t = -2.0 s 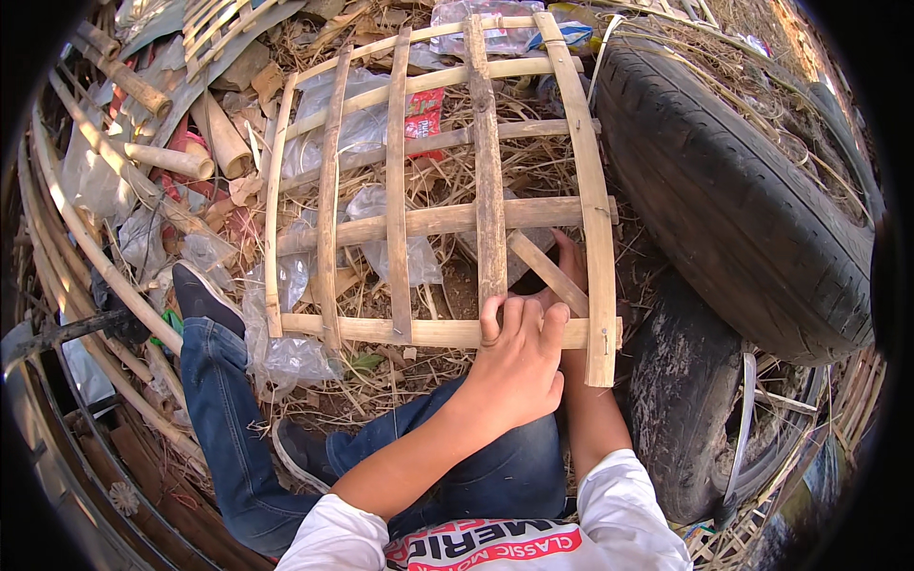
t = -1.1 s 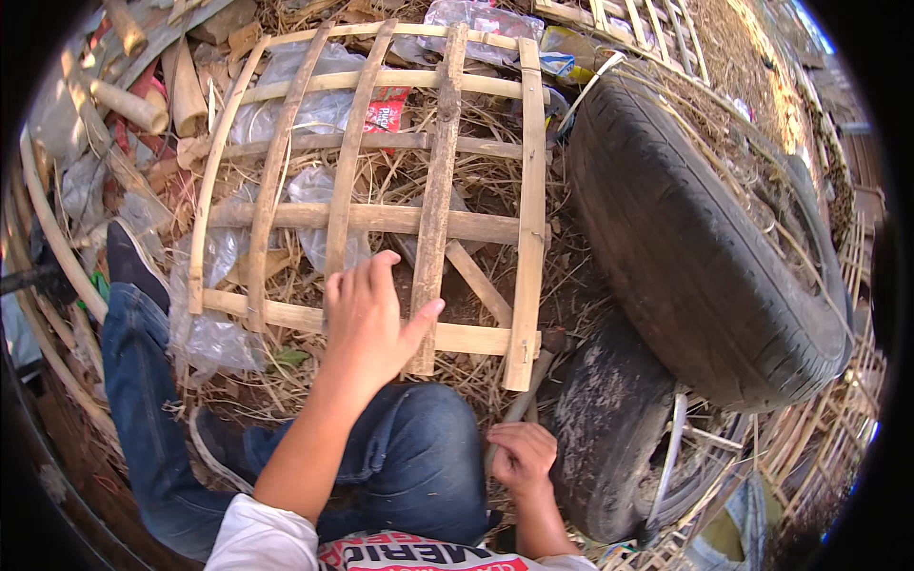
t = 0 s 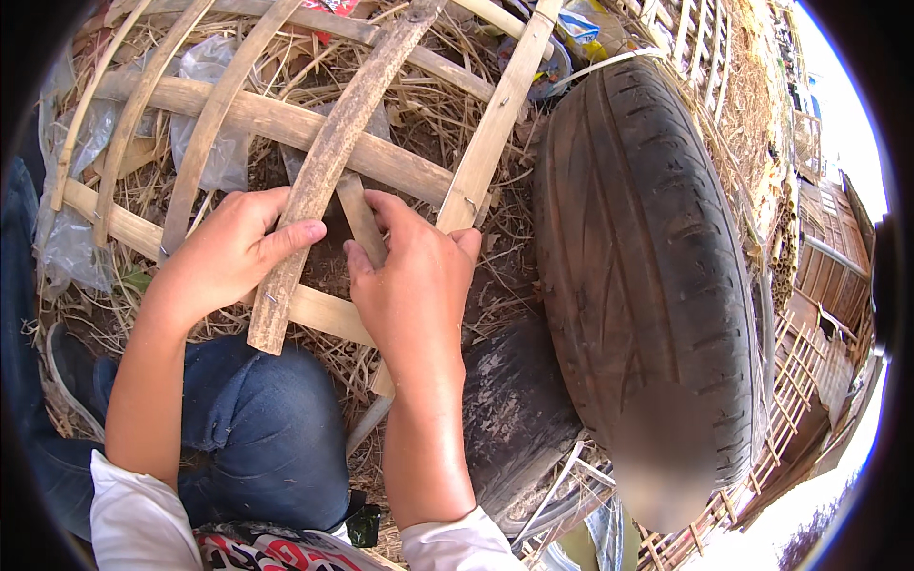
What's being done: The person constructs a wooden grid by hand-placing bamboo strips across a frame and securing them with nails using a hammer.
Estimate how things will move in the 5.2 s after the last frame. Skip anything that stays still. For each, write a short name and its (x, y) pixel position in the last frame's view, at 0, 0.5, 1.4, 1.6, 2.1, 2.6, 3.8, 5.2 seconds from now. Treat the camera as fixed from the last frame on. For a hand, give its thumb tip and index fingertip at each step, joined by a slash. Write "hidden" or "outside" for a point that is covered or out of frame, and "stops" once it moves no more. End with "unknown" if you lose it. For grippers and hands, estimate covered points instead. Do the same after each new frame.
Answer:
left hand: (321, 227)/(309, 216) (325, 227)/(302, 227) (58, 317)/(40, 285) (32, 321)/(15, 295) unknown
right hand: (355, 247)/(373, 198) (376, 242)/(389, 178) (372, 476)/(385, 460) (369, 465)/(380, 452) (371, 412)/(379, 402) (371, 413)/(380, 409) (380, 456)/(386, 452) (377, 477)/(383, 470)

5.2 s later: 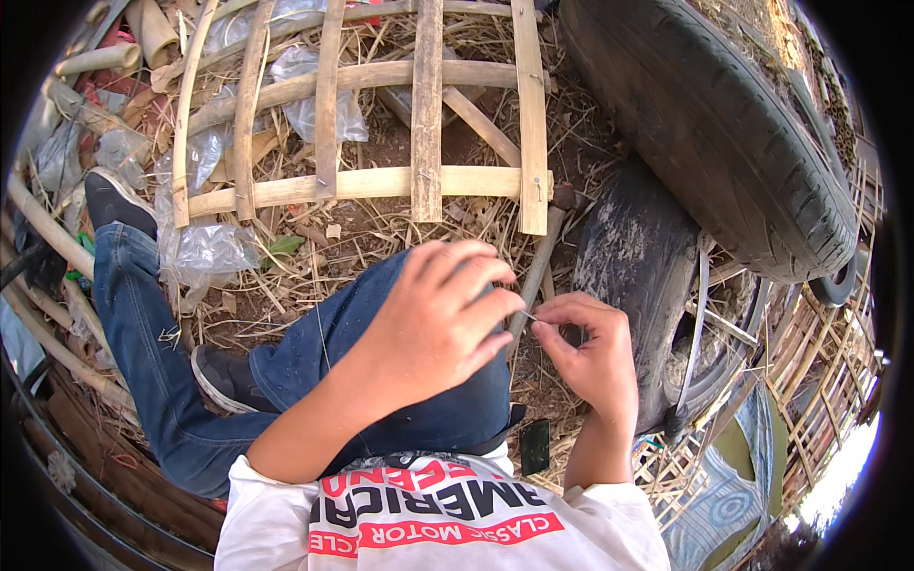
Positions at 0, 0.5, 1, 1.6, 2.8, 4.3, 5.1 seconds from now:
ball-peen hammer: (538, 266) (538, 266) (538, 266) (538, 266) (538, 266) (553, 297) (525, 86)
small metal nail: (530, 315) (527, 324) (482, 212) (412, 71) (433, 59) (424, 66) (441, 62)
left hand: (493, 330)/(505, 297) (474, 318)/(485, 285) (506, 314)/(506, 302) (422, 80)/(414, 77) (438, 68)/(418, 66) (433, 70)/(411, 69) (446, 69)/(428, 71)
right hand: (541, 325)/(544, 317) (538, 332)/(542, 319) (537, 324)/(538, 308) (518, 218)/(520, 191) (436, 41)/(446, 45) (534, 312)/(549, 298) (529, 132)/(538, 78)

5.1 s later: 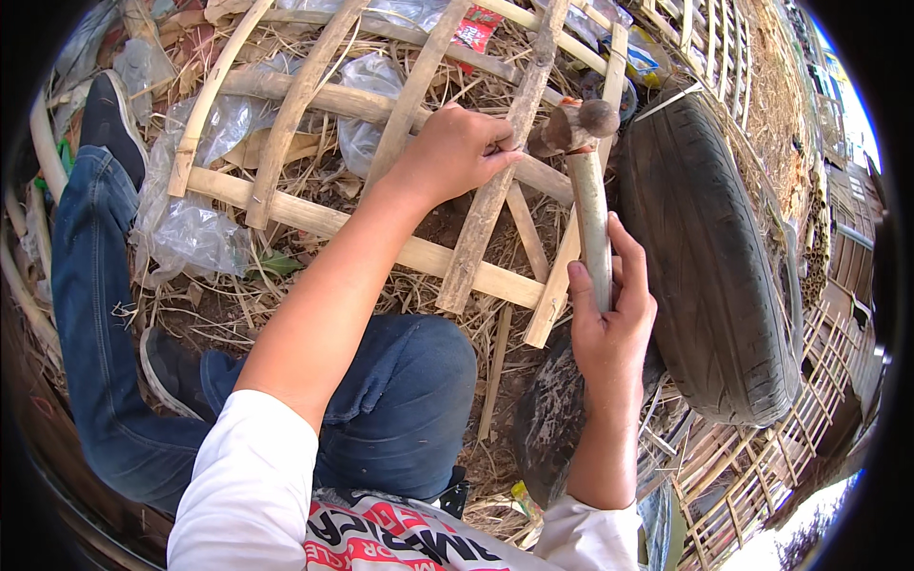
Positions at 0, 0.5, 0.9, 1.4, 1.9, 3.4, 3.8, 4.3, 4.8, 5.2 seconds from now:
ball-peen hammer: (593, 221) (583, 222) (584, 224) (584, 220) (601, 217) (570, 258) (566, 204) (587, 191) (581, 192) (585, 277)
small metal nail: (516, 147) (510, 144) (519, 146) (518, 143) (522, 142) (488, 127) (495, 127) (500, 127) stops
left hand: (517, 156)/(499, 149) (512, 156)/(497, 146) (516, 153)/(506, 141) (522, 154)/(503, 144) (527, 156)/(508, 146) (489, 135)/(470, 123) (494, 140)/(477, 128) (501, 142)/(487, 128) stops
right hand: (578, 265)/(606, 219) (575, 262)/(601, 217) (571, 261)/(597, 216) (580, 258)/(607, 213) (585, 255)/(614, 209) (552, 270)/(572, 254) (550, 227)/(572, 193) (565, 214)/(587, 182) (563, 219)/(587, 182) (556, 285)/(566, 284)

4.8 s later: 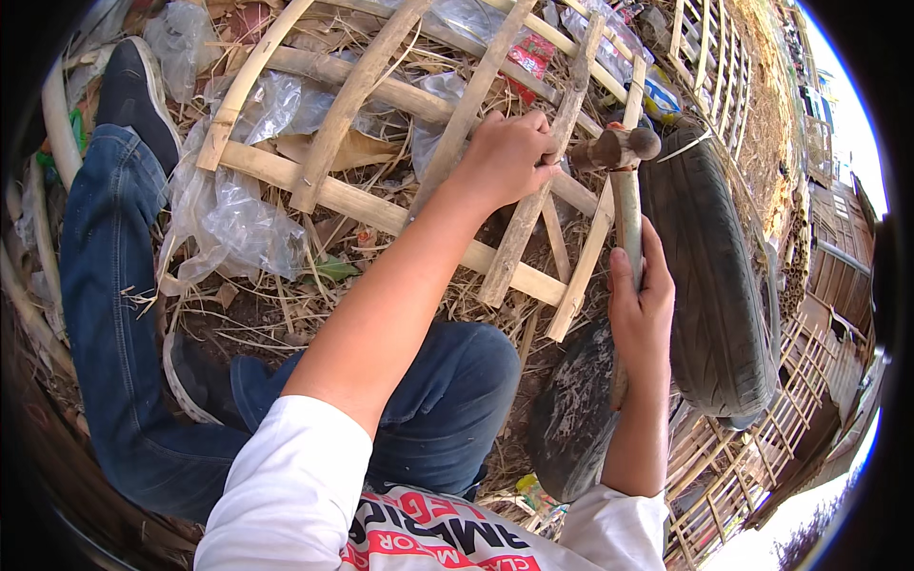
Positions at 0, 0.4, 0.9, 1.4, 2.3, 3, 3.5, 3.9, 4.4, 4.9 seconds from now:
ball-peen hammer: (628, 228) (611, 293) (580, 299) (580, 309) (616, 279) (624, 254) (612, 248) (616, 244) (620, 275) (620, 286)
small metal nail: (557, 160) (559, 160) (552, 177) (551, 191) (558, 181) (562, 184) (558, 182) stops
left hand: (554, 172)/(545, 158) (554, 171)/(540, 157) (543, 187)/(528, 174) (540, 199)/(525, 188) (547, 190)/(532, 180) (555, 193)/(543, 184) (557, 194)/(552, 181) (553, 196)/(549, 181) (551, 216)/(550, 165) (532, 227)/(546, 156)
right hand: (615, 249)/(630, 219) (589, 299)/(594, 298) (559, 311)/(571, 308) (562, 316)/(574, 311) (595, 292)/(607, 282) (610, 261)/(618, 243) (603, 258)/(610, 239) (607, 255)/(612, 241) (612, 285)/(614, 270) (616, 294)/(616, 275)

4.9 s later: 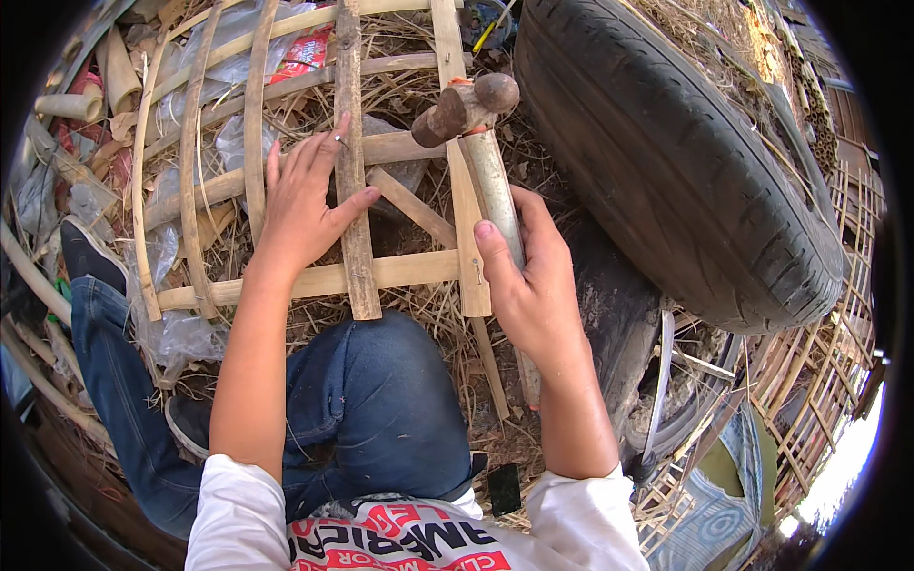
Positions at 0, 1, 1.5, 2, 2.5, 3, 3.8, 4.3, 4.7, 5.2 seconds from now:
ball-peen hammer: (496, 207) (416, 169) (411, 170) (408, 168) (435, 156) (437, 160) (424, 174) (425, 183) (466, 198) (483, 195)
left hand: (378, 192)/(348, 116) (394, 186)/(360, 139) (396, 183)/(365, 133) (394, 182)/(364, 133) (398, 179)/(368, 125) (401, 179)/(371, 128) (402, 177)/(377, 118) (405, 184)/(336, 116) (389, 211)/(331, 127) (372, 220)/(324, 126)
right hand: (478, 222)/(492, 194) (401, 185)/(421, 152) (401, 187)/(424, 148) (397, 183)/(422, 146) (410, 185)/(435, 145) (412, 190)/(436, 150) (407, 195)/(435, 154) (408, 198)/(431, 156) (446, 211)/(469, 172) (468, 202)/(484, 172)

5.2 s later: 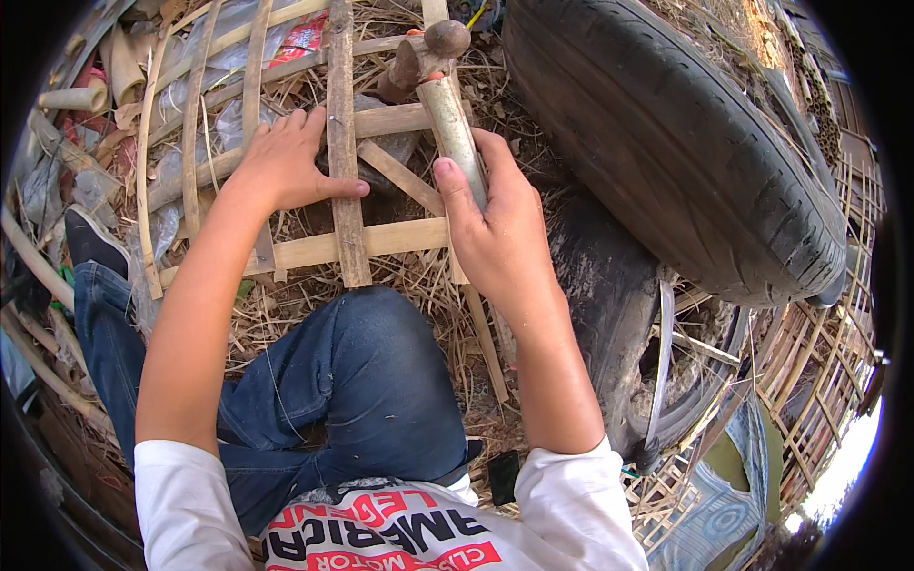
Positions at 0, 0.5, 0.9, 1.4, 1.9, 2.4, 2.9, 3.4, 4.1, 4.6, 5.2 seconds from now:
ball-peen hammer: (460, 157) (496, 164) (518, 162) (509, 171) (505, 180) (511, 178) (517, 172) (509, 174) (441, 173) (374, 138) (406, 120)
bamboo grid frame: (286, 94) (277, 108) (282, 118) (283, 111) (279, 115) (279, 115) (272, 116) (272, 117) (276, 107) stops
left hand: (360, 195)/(314, 108) (343, 196)/(299, 109) (340, 132)/(317, 120) (362, 168)/(320, 113) (355, 179)/(315, 115) (356, 181)/(310, 112) (349, 182)/(303, 114) (350, 186)/(307, 121) (380, 184)/(314, 116) (388, 194)/(326, 120) (387, 200)/(331, 124)
right hand: (442, 163)/(461, 137) (471, 187)/(486, 158) (486, 186)/(504, 158) (467, 199)/(493, 163) (469, 213)/(493, 172) (474, 210)/(498, 166) (480, 207)/(502, 162) (471, 210)/(494, 165) (425, 189)/(439, 167) (355, 164)/(379, 124) (377, 156)/(403, 111)

